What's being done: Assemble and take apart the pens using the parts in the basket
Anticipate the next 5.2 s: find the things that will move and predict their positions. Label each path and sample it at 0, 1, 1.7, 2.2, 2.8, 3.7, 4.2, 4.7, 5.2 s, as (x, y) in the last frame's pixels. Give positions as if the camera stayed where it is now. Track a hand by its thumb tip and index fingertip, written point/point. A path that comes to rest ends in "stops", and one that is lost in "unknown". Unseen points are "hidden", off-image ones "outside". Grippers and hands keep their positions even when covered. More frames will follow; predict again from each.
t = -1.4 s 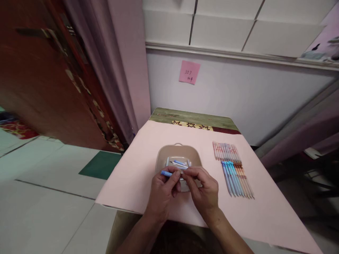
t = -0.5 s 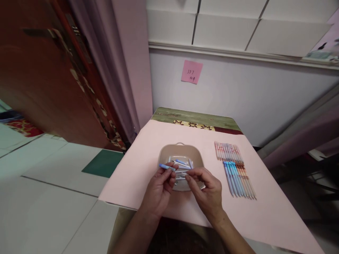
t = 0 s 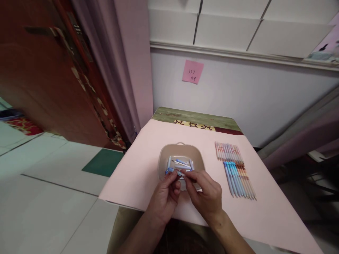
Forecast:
blue upper pen barrel: (174, 172) (157, 163) (155, 163) (155, 164) (159, 164) (173, 166) stops
left hand: (176, 172)/(177, 171) (158, 164)/(158, 161) (156, 163)/(157, 162) (157, 164)/(157, 163) (161, 165)/(162, 164) (177, 167)/(179, 164) (186, 167)/(186, 164) (189, 167)/(186, 166) (186, 164)/(184, 165)
right hand: (188, 179)/(183, 174) (202, 163)/(200, 162) (192, 165)/(190, 166) (178, 178)/(178, 178) (183, 172)/(181, 171) (190, 167)/(188, 165) (189, 165)/(189, 161) (190, 164)/(189, 159) (192, 162)/(189, 158)

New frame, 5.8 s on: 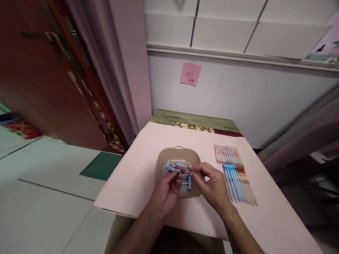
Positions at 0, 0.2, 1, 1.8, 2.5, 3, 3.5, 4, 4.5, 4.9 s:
blue upper pen barrel: (173, 169) (175, 170) (158, 167) (152, 164) (157, 165) (160, 163) (162, 161) (161, 160) (168, 163) (165, 164)
light blue lower pen barrel: hidden hidden (188, 170) (188, 170) (188, 170) hidden hidden hidden (184, 162) (177, 167)
white pen refill: (175, 168) (175, 168) (175, 168) (175, 168) (175, 168) (175, 168) (184, 157) (188, 158) (196, 154) (192, 165)
beige plastic basket: (179, 172) (179, 172) (179, 172) (179, 172) (187, 162) stops
left hand: (178, 171)/(179, 167) (178, 171)/(179, 169) (158, 166)/(158, 168) (154, 164)/(156, 166) (157, 165)/(158, 165) (162, 164)/(162, 164) (164, 162)/(163, 162) (164, 161)/(165, 161) (171, 165)/(173, 163) (169, 167)/(169, 163)
right hand: (191, 173)/(190, 173) (189, 177)/(186, 175) (196, 165)/(197, 165) (189, 173)/(190, 177) (191, 185)/(190, 185) (195, 158)/(194, 160) (187, 160)/(188, 158) (191, 163)/(192, 163) (188, 157)/(188, 161) (186, 168)/(184, 167)

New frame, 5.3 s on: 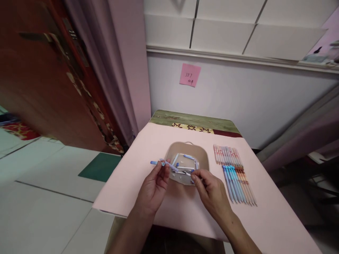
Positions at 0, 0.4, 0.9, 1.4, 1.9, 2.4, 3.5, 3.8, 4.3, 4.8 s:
blue upper pen barrel: (158, 163) (161, 166) (166, 172) (162, 174) (172, 178) (166, 176) (164, 172) (164, 172) (164, 172) (166, 173)
light blue lower pen barrel: (172, 167) (176, 169) (179, 177) (176, 181) (178, 193) (183, 182) stops
white pen refill: (185, 173) (185, 173) (188, 185) (180, 185) (178, 199) (176, 180) hidden hidden hidden hidden
left hand: (161, 165)/(162, 161) (165, 167)/(166, 164) (170, 175)/(170, 172) (167, 177)/(166, 175) (172, 179)/(174, 178) (165, 174)/(167, 176) (171, 175)/(173, 176) (171, 175)/(174, 176) (172, 175)/(174, 176) (175, 177)/(178, 175)
right hand: (195, 178)/(192, 180) (193, 177)/(188, 175) (184, 184)/(184, 177) (183, 185)/(178, 177) (184, 188)/(179, 185) (188, 185)/(186, 181) (185, 185)/(183, 182) (185, 185)/(182, 183) (185, 186)/(183, 184) (186, 184)/(183, 180)

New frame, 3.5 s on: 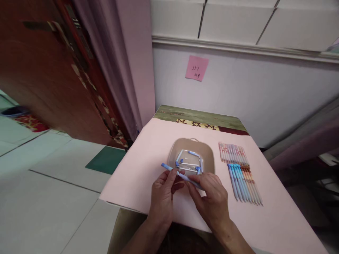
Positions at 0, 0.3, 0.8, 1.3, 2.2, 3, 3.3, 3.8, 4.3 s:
blue upper pen barrel: (169, 168) (169, 168) (169, 168) (172, 169) (167, 170) (165, 171) (165, 171) (173, 156) (188, 149)
light blue lower pen barrel: (190, 181) (190, 181) (190, 181) (190, 179) (189, 180) (189, 182) (187, 181) (214, 166) (206, 159)
white pen refill: hidden hidden hidden hidden hidden hidden hidden (211, 160) (206, 149)
left hand: (177, 171)/(178, 172) (177, 171)/(179, 172) (178, 172)/(180, 172) (181, 173)/(183, 172) (179, 175)/(177, 171) (178, 177)/(178, 173) (179, 177)/(178, 174) (183, 160)/(182, 157) (195, 153)/(193, 151)
right hand: (191, 182)/(189, 179) (191, 182)/(188, 180) (191, 183)/(189, 180) (192, 181)/(189, 176) (194, 183)/(192, 182) (194, 185)/(192, 188) (194, 183)/(191, 189) (217, 168)/(210, 176) (208, 150)/(201, 153)

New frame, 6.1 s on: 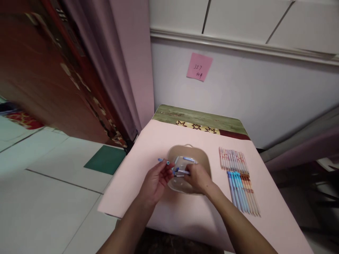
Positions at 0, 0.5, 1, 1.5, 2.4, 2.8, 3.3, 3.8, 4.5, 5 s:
blue upper pen barrel: (164, 162) (175, 167) (162, 160) (164, 162) (176, 166) (177, 167) (162, 162) (167, 164) (178, 171) (179, 168)
light blue lower pen barrel: (185, 172) (202, 165) (195, 167) (199, 162) (198, 163) (191, 170) (191, 169) (192, 168) (196, 167) (199, 169)
white pen refill: hidden (201, 160) (191, 164) (195, 159) (196, 160) (188, 169) (188, 168) (187, 168) (193, 164) (195, 165)
left hand: (166, 161)/(168, 162) (175, 165)/(177, 169) (163, 157)/(164, 161) (165, 162)/(166, 163) (175, 165)/(176, 167) (176, 165)/(177, 169) (161, 160)/(163, 163) (166, 162)/(167, 166) (182, 169)/(182, 174) (179, 167)/(180, 169)
right hand: (187, 175)/(187, 174) (189, 168)/(189, 167) (192, 168)/(191, 171) (196, 162)/(194, 162) (186, 161)/(184, 162) (182, 169)/(179, 165) (185, 178)/(184, 177) (187, 170)/(185, 169) (181, 174)/(187, 170) (200, 170)/(196, 169)

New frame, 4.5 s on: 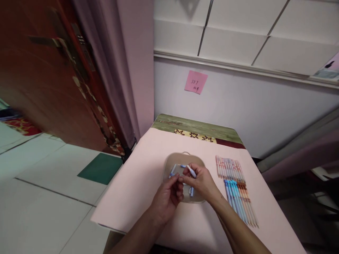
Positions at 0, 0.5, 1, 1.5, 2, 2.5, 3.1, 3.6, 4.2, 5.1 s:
blue upper pen barrel: (176, 176) (177, 173) (166, 168) (171, 170) (172, 170) (175, 171) (177, 169) (175, 166) (177, 169) (176, 178)
light blue lower pen barrel: (193, 173) (196, 174) (198, 173) (193, 179) (192, 178) (192, 179) (188, 177) (187, 176) (188, 181) (186, 194)
white pen refill: (190, 169) (193, 171) (192, 170) (185, 175) hidden hidden hidden hidden hidden hidden
left hand: (180, 175)/(180, 180) (177, 173)/(178, 175) (168, 168)/(171, 169) (176, 172)/(178, 171) (180, 172)/(181, 172) (183, 173)/(183, 173) (188, 173)/(187, 172) (184, 171)/(183, 170) (187, 175)/(187, 174) (184, 186)/(182, 188)
right hand: (179, 179)/(185, 175) (197, 175)/(193, 175) (198, 176)/(194, 169) (195, 180)/(193, 177) (192, 180)/(190, 177) (192, 180)/(190, 177) (195, 177)/(192, 184) (193, 179)/(190, 185) (194, 182)/(190, 194) (187, 201)/(186, 203)

